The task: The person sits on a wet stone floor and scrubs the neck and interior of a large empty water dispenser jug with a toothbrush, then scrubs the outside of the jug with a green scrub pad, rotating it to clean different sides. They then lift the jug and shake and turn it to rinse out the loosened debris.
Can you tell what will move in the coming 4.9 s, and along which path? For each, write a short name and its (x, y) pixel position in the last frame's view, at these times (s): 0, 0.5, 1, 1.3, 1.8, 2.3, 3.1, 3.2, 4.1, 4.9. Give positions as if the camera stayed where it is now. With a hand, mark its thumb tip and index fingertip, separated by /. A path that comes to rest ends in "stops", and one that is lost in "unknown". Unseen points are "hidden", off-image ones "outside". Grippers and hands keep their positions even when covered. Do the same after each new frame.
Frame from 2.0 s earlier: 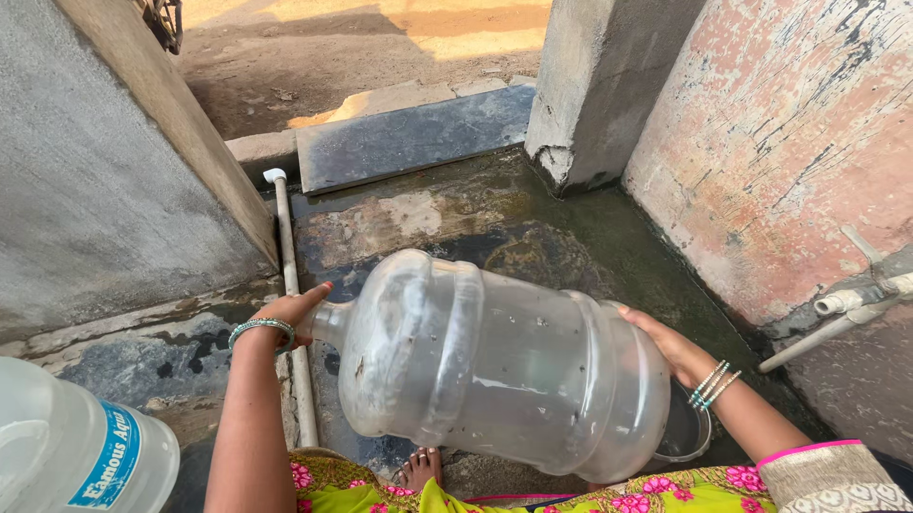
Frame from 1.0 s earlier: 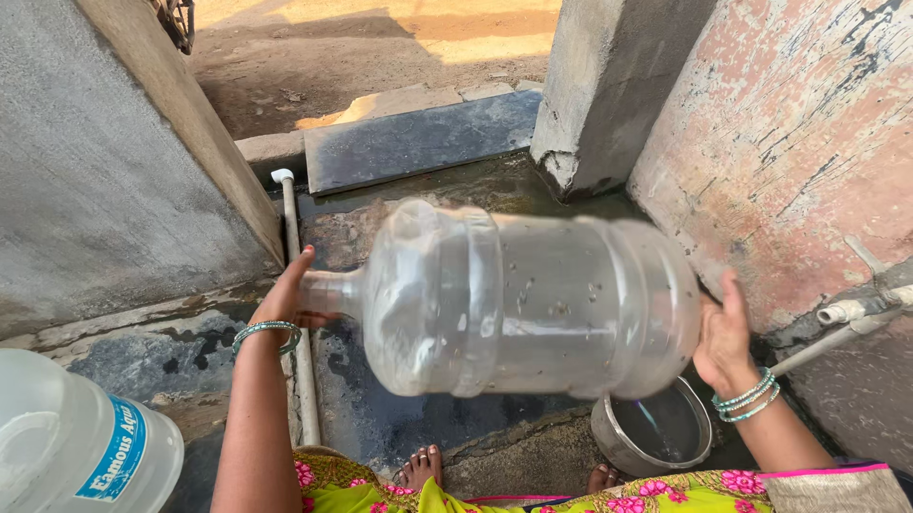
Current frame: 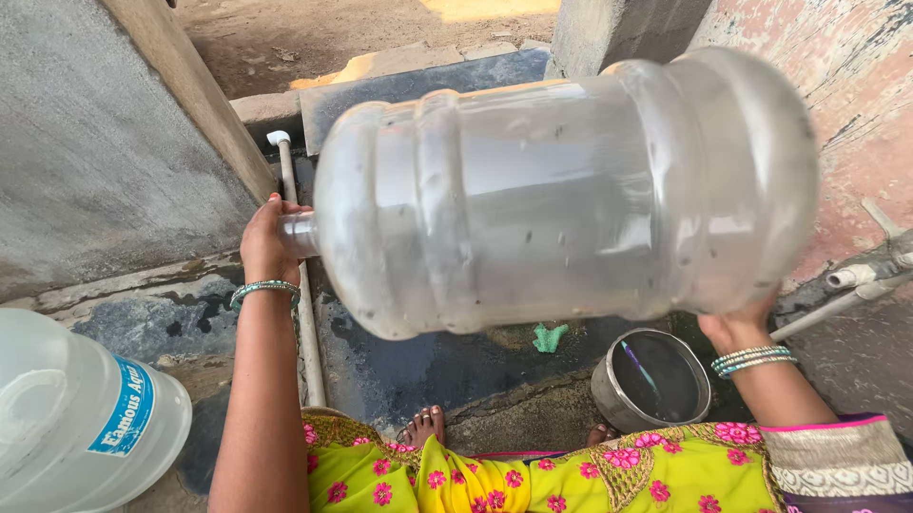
large clear plastic water jug: (549, 200) (502, 298) (566, 218) (528, 227) (541, 230) (572, 206) (553, 168) (565, 175) (551, 284) (537, 216)
left hand: (273, 178)/(295, 190) (333, 217)/(332, 246) (220, 172)/(240, 162) (285, 178)/(307, 203) (333, 213)/(331, 208) (285, 182)/(295, 180) (303, 199)/(324, 196) (295, 190)/(321, 183) (356, 260)/(358, 292) (295, 183)/(294, 182)
right hand: (761, 228)/(704, 218) (645, 275)/(636, 295) (793, 279)/(757, 230) (757, 241)/(698, 224) (706, 269)/(714, 227) (763, 254)/(733, 221) (791, 279)/(790, 217) (837, 285)/(825, 219) (685, 253)/(694, 266) (758, 265)/(684, 248)

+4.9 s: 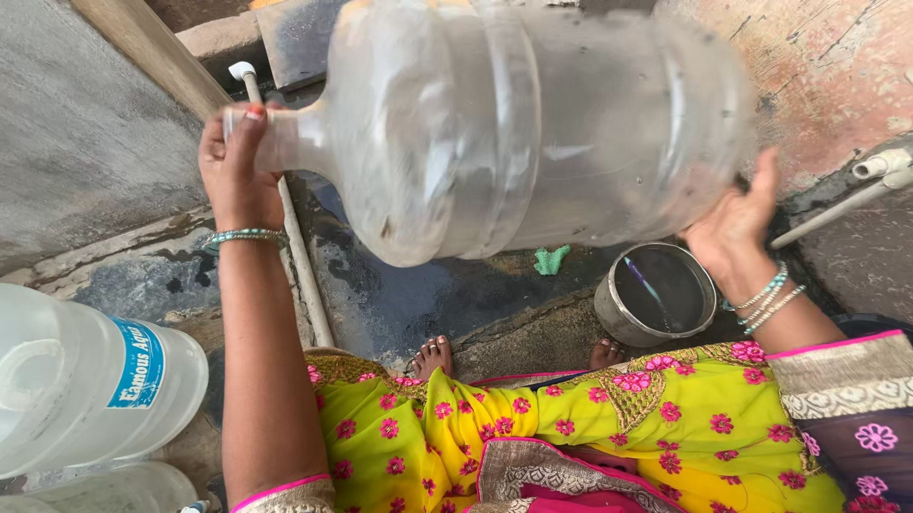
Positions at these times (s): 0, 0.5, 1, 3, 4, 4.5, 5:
large clear plastic water jug: (528, 125) (430, 239) (475, 212) (550, 195) (524, 198) (520, 174) (547, 139)
left hand: (253, 114)/(253, 113) (478, 157)/(460, 138) (513, 129)/(484, 91) unknown
right hand: (774, 157)/(692, 147) (607, 245)/(605, 209) (472, 173)/(489, 127) (818, 147)/(754, 162) (755, 179)/(733, 221) (772, 148)/(747, 186) outside/(891, 82)

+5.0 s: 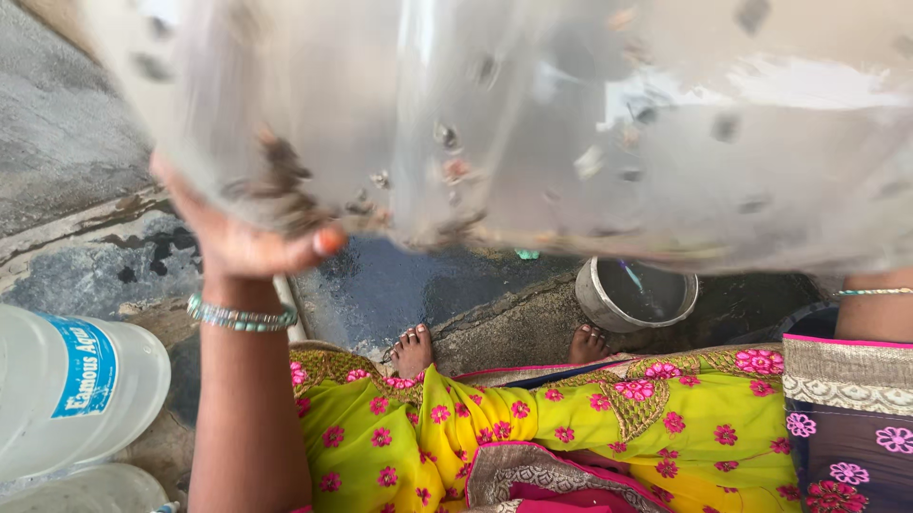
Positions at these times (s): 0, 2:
large clear plastic water jug: (528, 121) (450, 153)
left hand: (329, 227)/(248, 86) (253, 303)/(170, 190)

